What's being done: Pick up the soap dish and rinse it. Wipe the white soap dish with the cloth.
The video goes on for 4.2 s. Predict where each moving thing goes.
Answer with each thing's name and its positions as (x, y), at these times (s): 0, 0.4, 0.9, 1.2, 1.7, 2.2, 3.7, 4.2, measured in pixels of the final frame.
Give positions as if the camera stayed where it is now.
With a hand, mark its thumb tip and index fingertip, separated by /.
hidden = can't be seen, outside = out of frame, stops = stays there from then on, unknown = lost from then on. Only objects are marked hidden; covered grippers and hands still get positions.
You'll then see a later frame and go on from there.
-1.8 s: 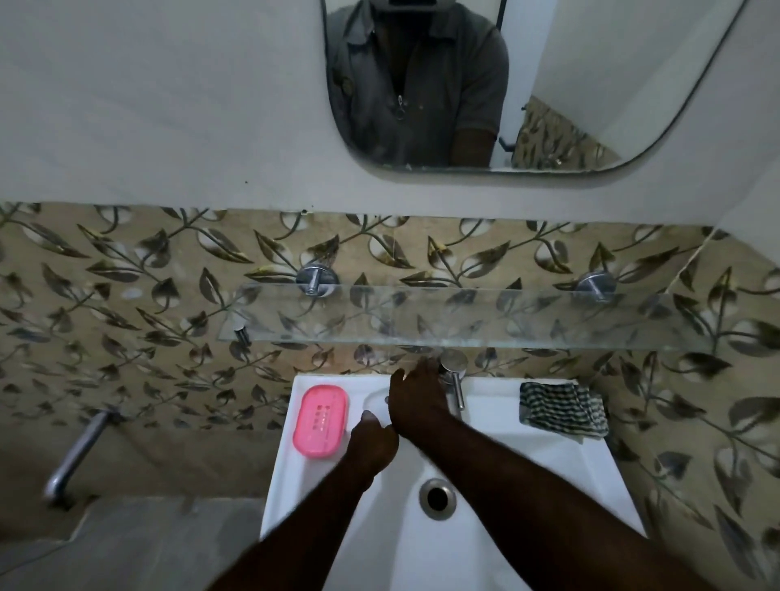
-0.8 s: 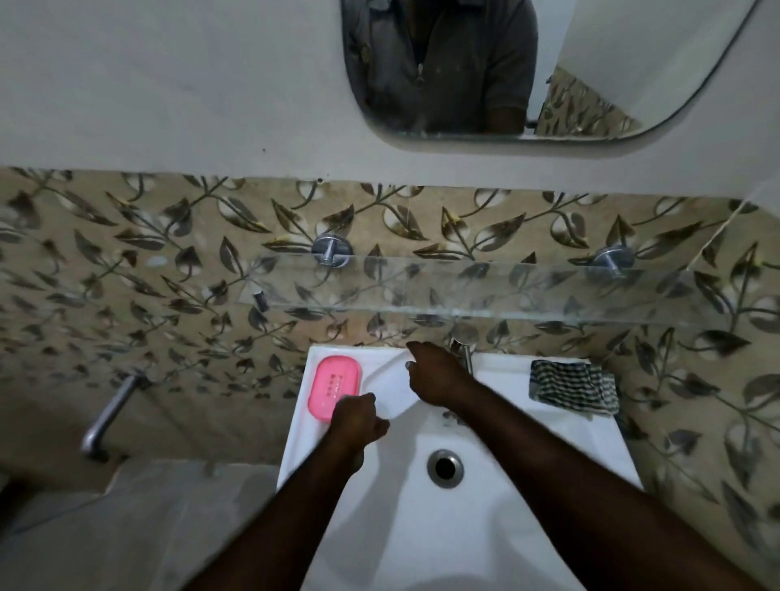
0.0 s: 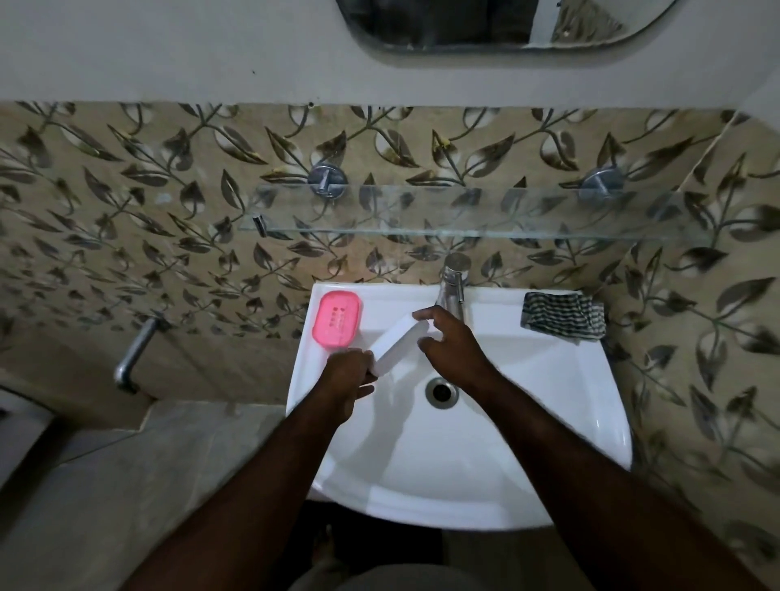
white soap dish: (397, 342) (404, 339) (411, 334) (414, 330) (432, 341) (413, 349) (405, 324) (408, 332)
checkered cloth: (563, 316) (563, 316) (563, 316) (563, 316) (563, 316) (563, 316) (544, 311) (551, 315)
left hand: (373, 364)/(376, 357) (377, 361)/(368, 340) (375, 368)/(371, 339) (370, 352)/(366, 325) (340, 350)/(347, 329) (424, 367)/(412, 315) (395, 287)/(426, 296) (400, 296)/(430, 304)
right hand: (426, 342)/(413, 318) (424, 332)/(425, 300) (428, 333)/(432, 303) (432, 317)/(447, 302) (438, 333)/(449, 311) (410, 328)/(427, 308) (544, 302)/(545, 303) (554, 347)/(552, 323)

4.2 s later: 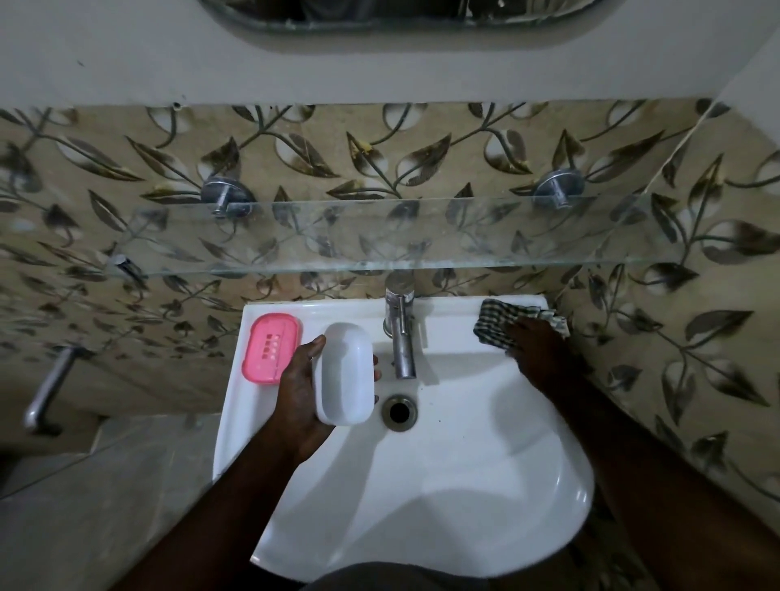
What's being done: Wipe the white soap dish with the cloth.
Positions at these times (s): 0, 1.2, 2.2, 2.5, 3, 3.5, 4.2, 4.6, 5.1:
white soap dish: (344, 374) (305, 394) (284, 393) (281, 379) (328, 360) (304, 367) (287, 398) (270, 357) (278, 313)
checkered cloth: (512, 324) (285, 460) (250, 517) (249, 504) (317, 455) (341, 421) (296, 405) (277, 383) (238, 383)
left hand: (325, 340)/(366, 343) (295, 369)/(344, 396) (255, 362)/(319, 374) (255, 351)/(315, 366) (300, 348)/(348, 351) (263, 335)/(326, 329) (283, 340)/(338, 350) (264, 318)/(324, 330) (235, 286)/(306, 292)
right hand: (514, 361)/(512, 334) (289, 419)/(276, 425) (229, 445)/(225, 466) (228, 444)/(235, 458) (295, 396)/(286, 402) (340, 386)/(326, 374) (283, 392)/(290, 398) (268, 347)/(260, 350) (231, 382)/(227, 389)

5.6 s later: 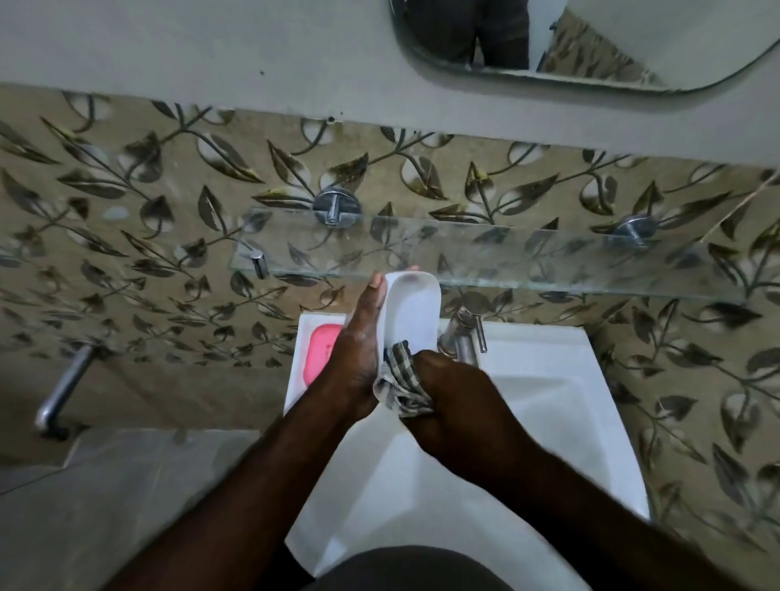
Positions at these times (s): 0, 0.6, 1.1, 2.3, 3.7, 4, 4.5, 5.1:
white soap dish: (409, 323) (413, 334) (403, 304) (410, 278) (430, 272) (442, 229) (450, 306) (410, 336)
checkered cloth: (401, 381) (406, 428) (399, 402) (442, 322) (435, 404) (464, 284) (447, 398) (423, 445)
left hand: (388, 279)/(417, 288) (395, 284)/(419, 299) (374, 248)/(411, 259) (414, 251)/(445, 262) (395, 213)/(438, 214) (426, 263)/(451, 242) (467, 222)/(489, 250) (425, 358)/(422, 287)
right hand: (393, 390)/(402, 395) (391, 407)/(392, 413) (414, 400)/(399, 396) (430, 248)/(415, 247) (414, 354)/(421, 367) (454, 225)/(447, 227) (468, 419)/(429, 379) (400, 445)/(374, 436)

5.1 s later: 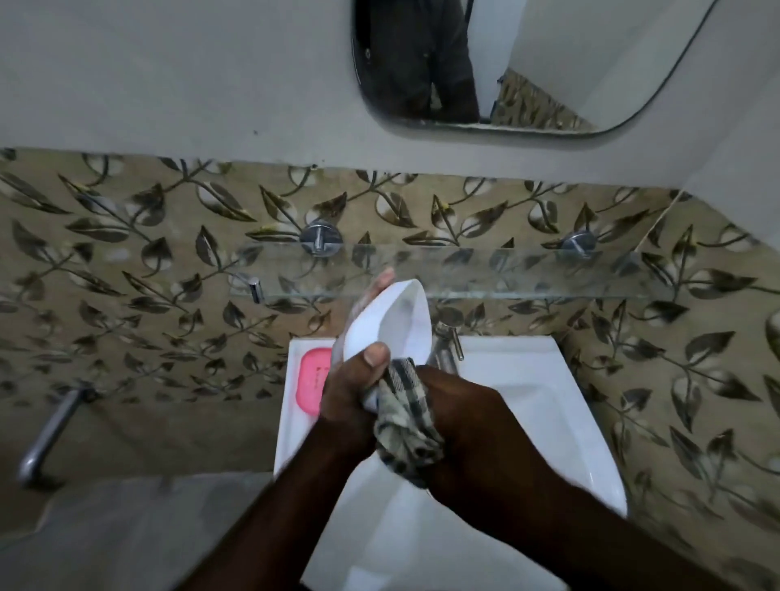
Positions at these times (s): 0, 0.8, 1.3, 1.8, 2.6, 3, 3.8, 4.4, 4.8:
white soap dish: (390, 334) (411, 332) (394, 342) (394, 324) (395, 299) (392, 305) (395, 297) (383, 319) (399, 311)
checkered cloth: (406, 420) (420, 427) (405, 424) (419, 380) (409, 382) (404, 394) (409, 375) (480, 337) (399, 366)
left hand: (402, 345)/(398, 297) (425, 326)/(425, 294) (398, 334)/(397, 299) (391, 305)/(404, 276) (405, 286)/(405, 249) (398, 294)/(404, 256) (381, 248)/(403, 266) (348, 266)/(398, 277) (368, 271)/(424, 287)
right hand: (387, 423)/(365, 416) (409, 398)/(412, 393) (387, 412)/(384, 397) (411, 382)/(397, 354) (395, 373)/(386, 351) (397, 399)/(384, 369) (430, 381)/(400, 352) (478, 316)/(462, 301) (413, 390)/(384, 366)

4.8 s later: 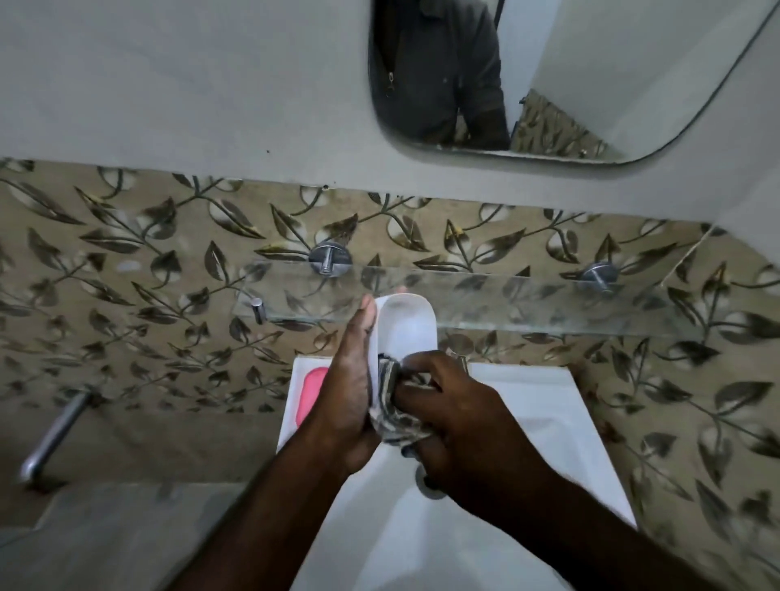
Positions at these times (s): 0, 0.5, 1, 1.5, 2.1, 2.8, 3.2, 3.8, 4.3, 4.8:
white soap dish: (403, 345) (399, 343) (418, 354) (412, 381) (435, 368) (429, 348) (414, 369) (424, 398) (439, 361) (445, 358)
checkered cloth: (400, 406) (404, 434) (423, 435) (432, 386) (435, 452) (440, 403) (412, 423) (448, 391) (428, 462) (434, 436)
left hand: (373, 301)/(432, 320) (372, 294)/(408, 304) (389, 299)/(455, 342) (416, 313)/(445, 340) (429, 328)/(449, 326) (415, 327)/(446, 317) (407, 317)/(448, 329) (425, 319)/(464, 351) (427, 318)/(455, 324) (426, 354)/(454, 390)
right hand: (414, 433)/(383, 405) (416, 436)/(382, 415) (450, 434)/(404, 406) (459, 385)/(427, 345) (433, 430)/(412, 425) (443, 372)/(423, 357) (389, 413)/(378, 390) (456, 371)/(441, 356) (424, 411)/(407, 424) (440, 402)/(418, 371)

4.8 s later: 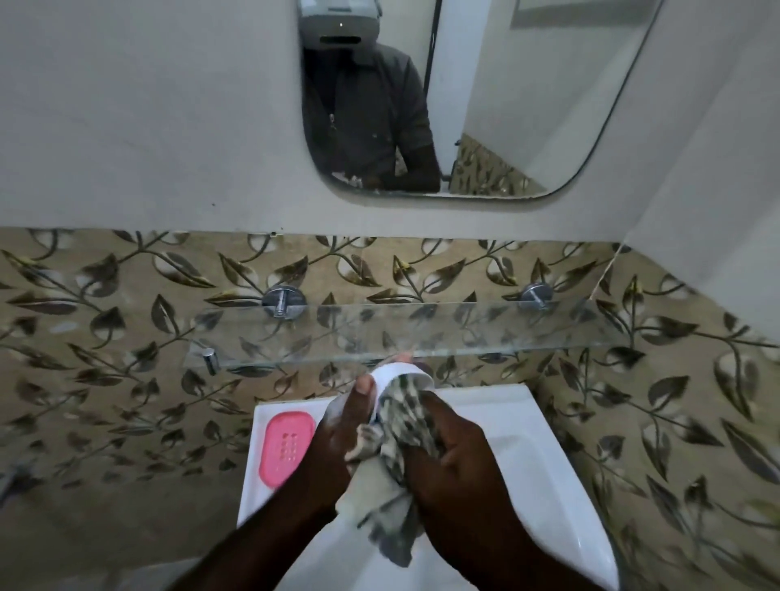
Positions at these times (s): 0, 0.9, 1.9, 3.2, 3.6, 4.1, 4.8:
white soap dish: (396, 388) (392, 418) (397, 407) (397, 435) (392, 432) (386, 429) (394, 426)
checkered cloth: (390, 465) (435, 480) (449, 427) (417, 411) (369, 427) (411, 414) (388, 437)
left hand: (378, 385)/(408, 418) (422, 366)/(401, 382) (421, 427)/(416, 385) (405, 443)/(431, 402) (353, 410)/(361, 382) (393, 427)/(403, 389) (394, 436)/(393, 420)
right hand: (395, 431)/(370, 403) (410, 431)/(406, 412) (461, 378)/(433, 382) (422, 394)/(390, 374) (408, 373)/(370, 378) (420, 396)/(390, 378) (417, 441)/(378, 399)

